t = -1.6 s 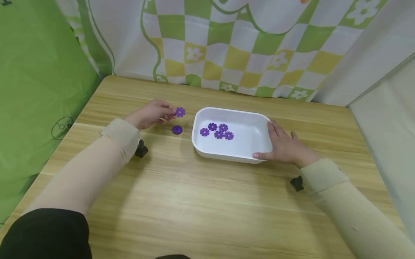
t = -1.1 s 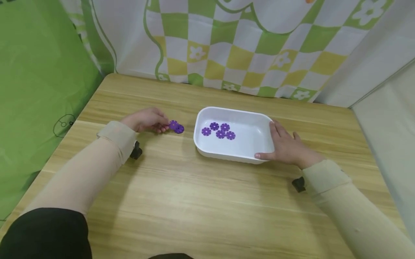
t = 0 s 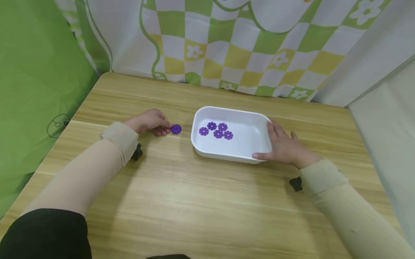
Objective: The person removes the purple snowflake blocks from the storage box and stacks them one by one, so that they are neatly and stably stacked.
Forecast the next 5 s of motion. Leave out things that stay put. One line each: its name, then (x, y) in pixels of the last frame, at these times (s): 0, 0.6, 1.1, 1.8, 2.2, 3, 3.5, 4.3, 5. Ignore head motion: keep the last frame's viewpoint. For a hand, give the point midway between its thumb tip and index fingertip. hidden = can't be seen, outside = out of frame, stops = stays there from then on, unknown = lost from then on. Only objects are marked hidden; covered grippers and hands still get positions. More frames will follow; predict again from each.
left hand: (175, 128) (180, 131) (180, 130) (187, 115) (191, 120) (227, 113) (247, 121) (237, 129) (230, 131)

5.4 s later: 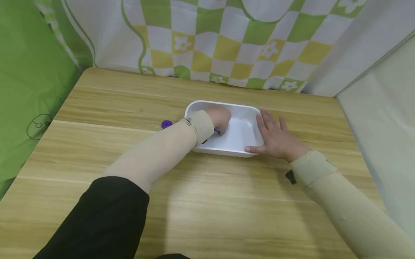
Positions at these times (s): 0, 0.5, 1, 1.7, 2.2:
purple snowflake block: hidden (221, 133) (225, 123) (208, 109) (180, 107)
left hand: (222, 127) (222, 129) (228, 123) (207, 109) (179, 106)

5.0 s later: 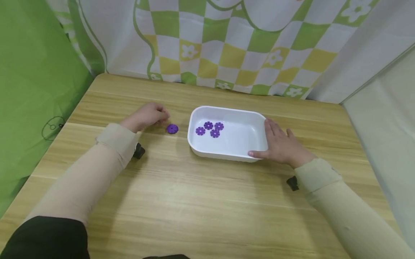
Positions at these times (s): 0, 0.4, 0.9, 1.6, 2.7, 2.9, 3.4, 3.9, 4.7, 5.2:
purple snowflake block: (200, 131) (200, 131) (200, 131) (202, 133) (204, 115) (201, 111) (185, 104) (167, 114) (172, 126) (172, 128)
left hand: (173, 118) (205, 116) (209, 125) (208, 128) (207, 112) (203, 109) (185, 102) (167, 112) (172, 124) (173, 124)

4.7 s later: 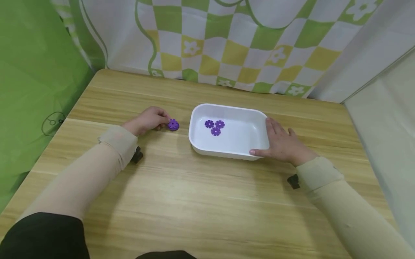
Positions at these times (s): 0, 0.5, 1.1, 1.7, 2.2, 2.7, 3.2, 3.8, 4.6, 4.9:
dark purple snowflake block: (209, 124) (209, 124) (209, 124) (209, 124) hidden hidden hidden (224, 115) (199, 105) (186, 106)
left hand: (173, 121) (174, 122) (204, 108) (214, 121) (216, 124) (214, 125) (216, 125) (222, 117) (198, 103) (187, 105)

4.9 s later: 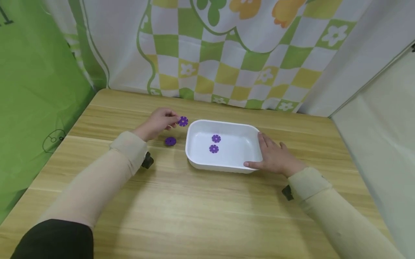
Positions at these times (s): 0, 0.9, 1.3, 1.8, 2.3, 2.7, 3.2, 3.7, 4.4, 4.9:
dark purple snowflake block: (183, 121) (169, 138) (170, 140) (171, 139) (172, 138) hidden hidden hidden (169, 138) (169, 138)
left hand: (183, 119) (169, 134) (170, 137) (177, 139) (176, 141) (178, 133) (217, 123) (224, 138) (215, 148) (220, 147)

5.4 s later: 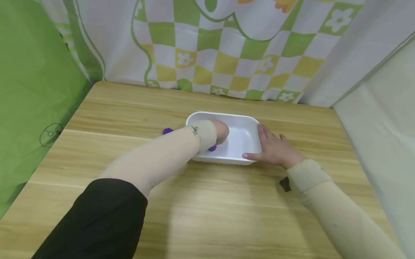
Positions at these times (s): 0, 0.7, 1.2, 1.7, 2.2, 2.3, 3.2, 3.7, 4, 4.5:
purple snowflake block: (212, 147) (204, 126) (188, 119) (173, 118) (166, 129) (165, 131) stops
left hand: (218, 141) (204, 120) (189, 115) (174, 117) (166, 127) (166, 128) (168, 127) (192, 109) (217, 120) (222, 129)

